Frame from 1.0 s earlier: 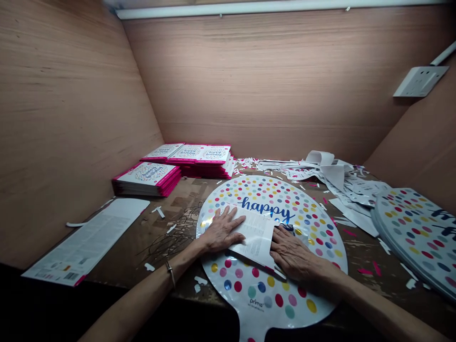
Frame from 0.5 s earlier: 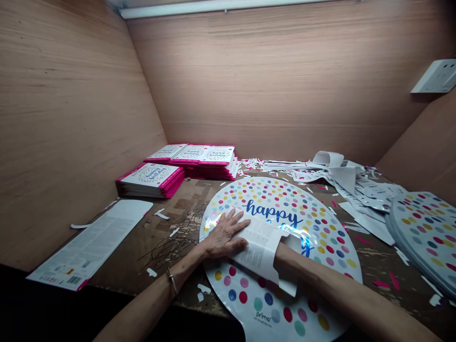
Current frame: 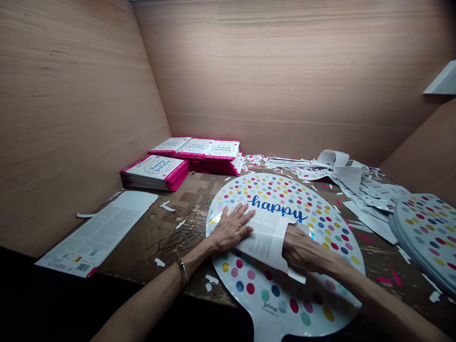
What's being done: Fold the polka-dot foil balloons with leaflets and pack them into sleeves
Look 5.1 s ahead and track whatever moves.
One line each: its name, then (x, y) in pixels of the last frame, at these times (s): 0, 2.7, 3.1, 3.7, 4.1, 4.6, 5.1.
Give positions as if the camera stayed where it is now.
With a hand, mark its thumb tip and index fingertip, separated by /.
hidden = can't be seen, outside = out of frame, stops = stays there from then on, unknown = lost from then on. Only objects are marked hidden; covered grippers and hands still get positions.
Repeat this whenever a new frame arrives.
white and pink card sleeve: (265, 238) (307, 274) (306, 262) (296, 256) (293, 250) (314, 292) hidden
left hand: (253, 230)/(254, 213) (306, 269)/(319, 257) (305, 289)/(300, 282) (288, 306)/(279, 314) (281, 291)/(283, 274) outside (360, 239)/(347, 261)
right hand: (276, 247)/(268, 244) outside (352, 335)/(333, 297) (328, 307)/(322, 312) (312, 287)/(307, 289) outside/(327, 321) (361, 252)/(336, 240)

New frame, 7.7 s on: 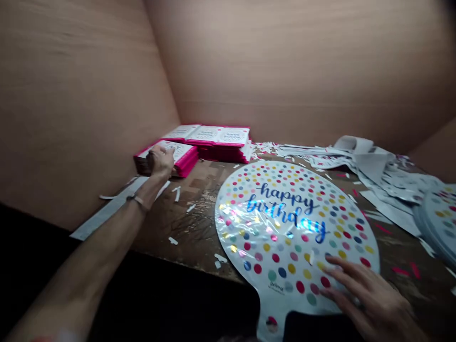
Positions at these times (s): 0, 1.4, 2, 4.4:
polka-dot foil balloon: (291, 226) (298, 217) (296, 201) (335, 236)
left hand: (197, 156)/(202, 156) (262, 225)/(261, 231) (237, 195)/(237, 203) (334, 297)/(333, 293)
right hand: (329, 290)/(321, 270) (345, 268)/(330, 266) (357, 236)/(354, 243) unknown

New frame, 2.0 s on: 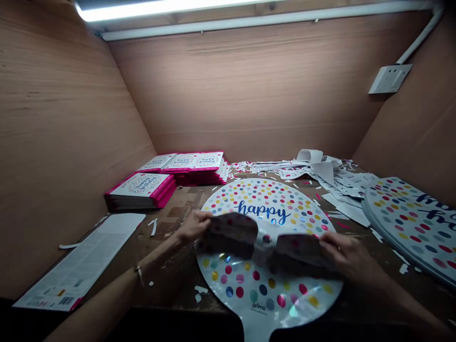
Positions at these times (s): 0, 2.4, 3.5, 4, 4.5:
polka-dot foil balloon: (265, 217) (298, 243) (310, 266) (308, 263) (294, 261)
left hand: (213, 220)/(215, 227) (304, 305)/(306, 301) (275, 298)/(284, 280) (291, 301)/(290, 286) (276, 326)/(278, 300)

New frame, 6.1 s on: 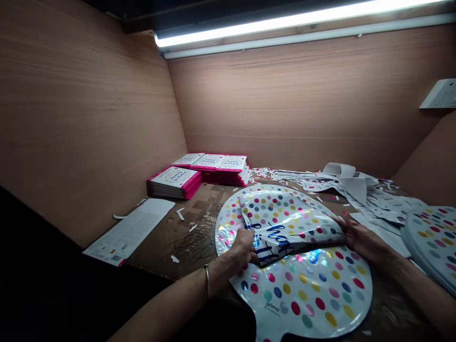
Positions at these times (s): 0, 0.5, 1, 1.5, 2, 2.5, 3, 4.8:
polka-dot foil balloon: (286, 226) (300, 230) (308, 272) (280, 232) (275, 230) (274, 230) (278, 234) (287, 268)
left hand: (256, 230)/(257, 240) (272, 238)/(270, 251) (265, 280)/(262, 282) (248, 235)/(248, 238) (245, 231)/(247, 236) (241, 226)/(249, 238) (273, 294)/(266, 243) unknown
right hand: (342, 215)/(325, 221) (331, 221)/(336, 190) (349, 281)/(336, 272) (310, 226)/(319, 240) (306, 213)/(311, 220) (287, 232)/(278, 220) (292, 230)/(284, 220) (325, 272)/(311, 269)

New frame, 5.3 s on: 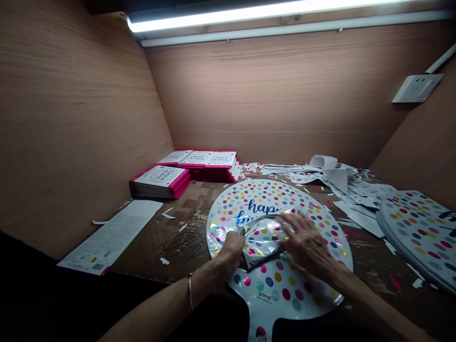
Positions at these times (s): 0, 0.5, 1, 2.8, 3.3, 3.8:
polka-dot foil balloon: (265, 240) (274, 257) (282, 228) hidden (333, 224) (336, 244)
white and pink card sleeve: (113, 235) (113, 235) (113, 235) (116, 241) (263, 256) (258, 246)
left hand: (252, 239)/(250, 241) (295, 250)/(295, 257) (275, 215)/(271, 218) (73, 285)/(99, 269) (240, 289)/(240, 276) (304, 294)/(287, 272)
right hand: (282, 241)/(274, 224) (285, 280)/(265, 270) (293, 222)/(293, 227) unknown

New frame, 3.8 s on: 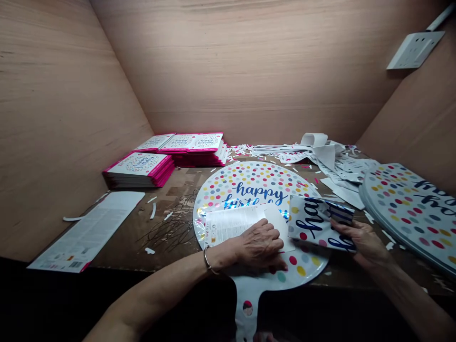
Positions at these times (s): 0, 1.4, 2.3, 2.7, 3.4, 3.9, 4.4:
polka-dot foil balloon: (319, 221) (302, 221) (298, 224) (304, 230) (273, 228) hidden hidden
left hand: (288, 270)/(272, 251) (300, 263)/(288, 247) (298, 259)/(287, 249) (293, 267)/(290, 257) (250, 221)/(247, 209) (232, 229)/(235, 211) (232, 231)/(235, 211)
right hand: (329, 223)/(328, 218) (310, 219)/(306, 215) (307, 222)/(306, 222) (316, 209)/(311, 193) (276, 227)/(264, 223) (259, 248)/(246, 245) (268, 244)/(255, 234)

